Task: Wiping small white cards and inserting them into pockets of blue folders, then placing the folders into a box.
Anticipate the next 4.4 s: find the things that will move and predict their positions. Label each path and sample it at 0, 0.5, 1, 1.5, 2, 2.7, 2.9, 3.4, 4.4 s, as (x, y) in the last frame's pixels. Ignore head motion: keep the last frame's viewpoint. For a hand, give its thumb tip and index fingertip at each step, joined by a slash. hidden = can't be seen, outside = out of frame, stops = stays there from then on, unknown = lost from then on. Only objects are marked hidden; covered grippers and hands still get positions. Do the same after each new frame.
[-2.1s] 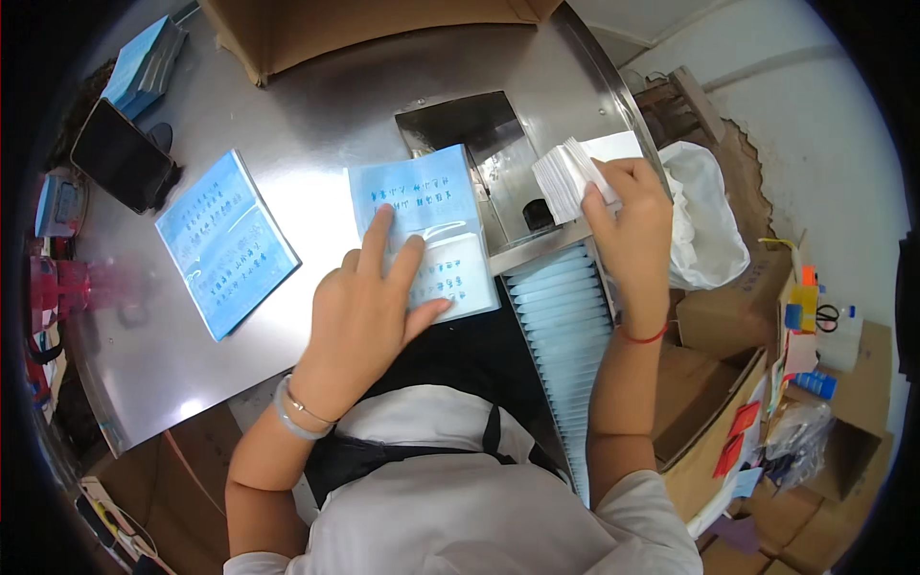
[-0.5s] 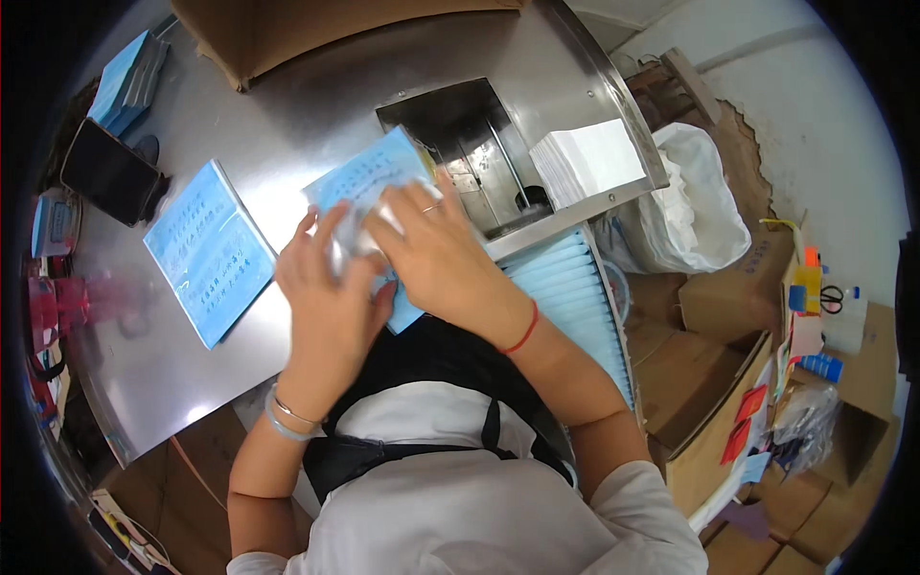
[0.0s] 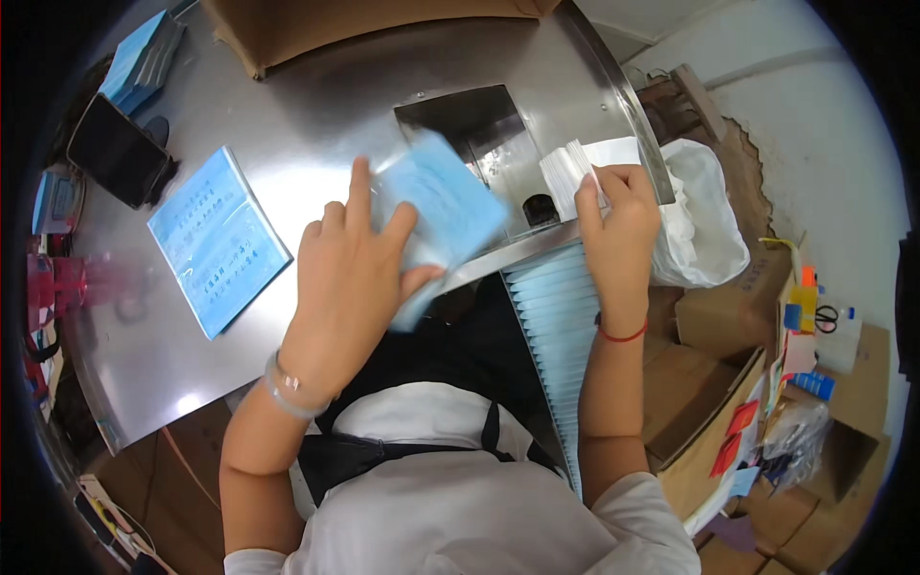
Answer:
blue printed plastic folder: (218, 241) (218, 241) (213, 247) (377, 256) (361, 222) (417, 228) (410, 191) hidden hidden
blue printed plastic folder: hidden hidden hidden (213, 252) (213, 252) (213, 252) (213, 252) (251, 266) (387, 243)
white folded tissue: (586, 172) (429, 216) hidden hidden hidden hidden hidden hidden hidden
white folded tissue: hidden hidden (590, 165) (389, 316) hidden hidden hidden hidden hidden
white folded tissue: hidden hidden hidden hidden (581, 179) (414, 278) hidden hidden hidden
white folded tissue: hidden hidden hidden hidden hidden hidden hidden (586, 169) (373, 229)
left hand: (430, 271)/(398, 221) (408, 281)/(445, 224) (243, 263)/(216, 254) (366, 306)/(361, 256) (405, 261)/(378, 219) (370, 282)/(377, 214) (418, 301)/(469, 246) (262, 268)/(237, 261) (373, 297)/(372, 263)
right hand: (590, 186)/(592, 165) (436, 227)/(429, 214) (569, 181)/(576, 167) (434, 298)/(422, 272) (576, 192)/(582, 172) (399, 322)/(382, 288) (414, 215)/(409, 204) (571, 190)/(577, 173) (558, 200)/(564, 174)

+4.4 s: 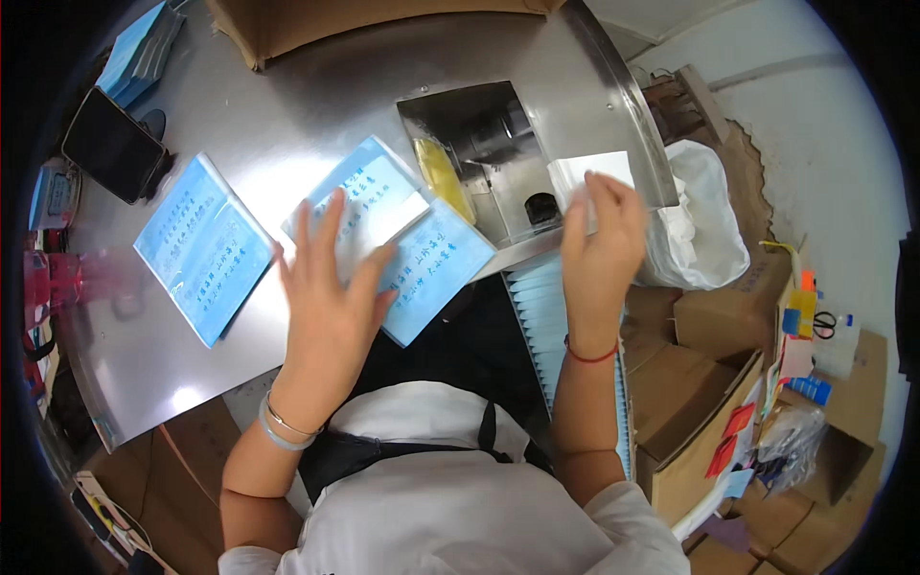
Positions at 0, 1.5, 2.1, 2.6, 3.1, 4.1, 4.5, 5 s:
blue printed plastic folder: (391, 239) (417, 220) hidden hidden hidden hidden hidden hidden
blue printed plastic folder: (204, 249) (204, 249) (204, 240) (419, 218) (412, 218) (421, 221) (449, 183) hidden
white folded tissue: (589, 178) (410, 293) hidden hidden hidden hidden hidden hidden
white folded tissue: hidden hidden (593, 170) (592, 174) (408, 214) hidden hidden hidden
white folded tissue: hidden hidden hidden hidden (592, 176) (440, 229) hidden hidden
left hand: (374, 292)/(374, 258) (383, 278)/(396, 223) (206, 268)/(179, 255) (426, 282)/(410, 238) (382, 283)/(408, 253) (398, 271)/(417, 204) (414, 104)/(400, 37) unknown
right hand: (566, 199)/(573, 173) (468, 274)/(440, 243) (570, 188)/(582, 169) (588, 202)/(590, 165) (515, 207)/(509, 186) (426, 249)/(418, 228) (453, 179)/(465, 177) unknown

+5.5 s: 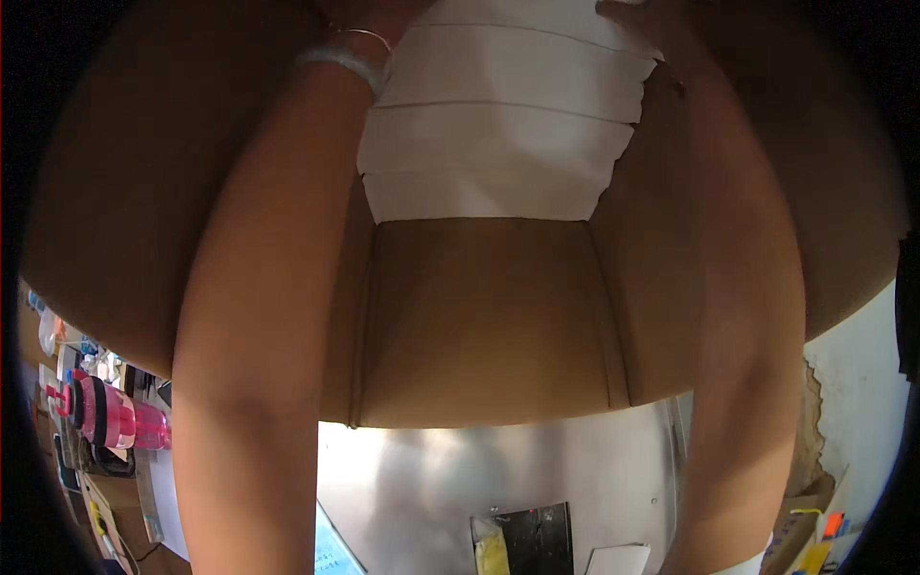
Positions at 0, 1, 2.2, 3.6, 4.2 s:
long stack of white tissues: (517, 14) (644, 545) (647, 560) outside outside
short stack of white tissues: hidden hidden hidden (654, 572) (665, 506)
left hand: outside (569, 508)/(621, 458) (602, 548)/(614, 497) outside/(619, 552) outside
right hand: (600, 13)/outside outside outside outside outside

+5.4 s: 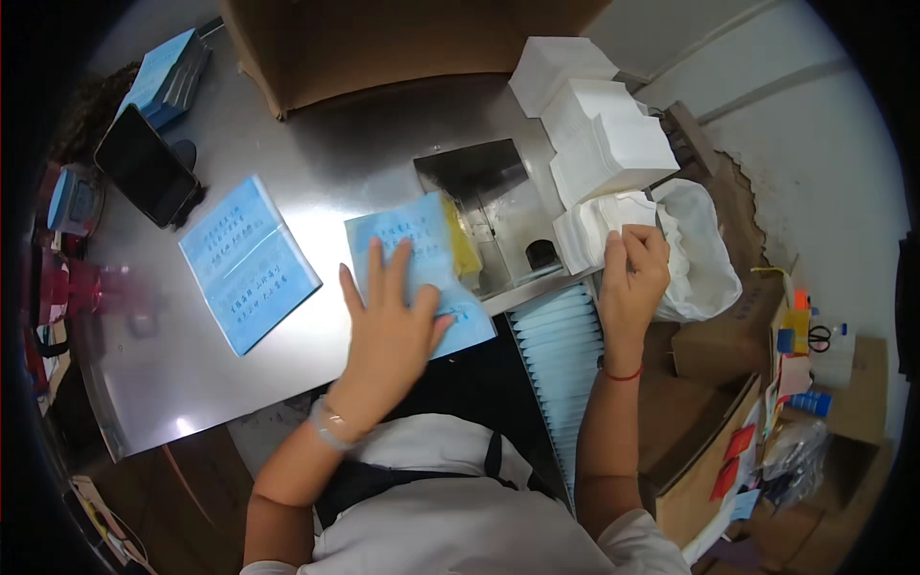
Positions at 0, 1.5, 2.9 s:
blue printed plastic folder: (417, 276) (421, 273) (453, 223)
left hand: (431, 317)/(410, 300) (456, 310)/(430, 256) (113, 286)/(74, 301)
right hand: (610, 237)/(610, 232) (585, 237)/(593, 215) (462, 255)/(467, 258)

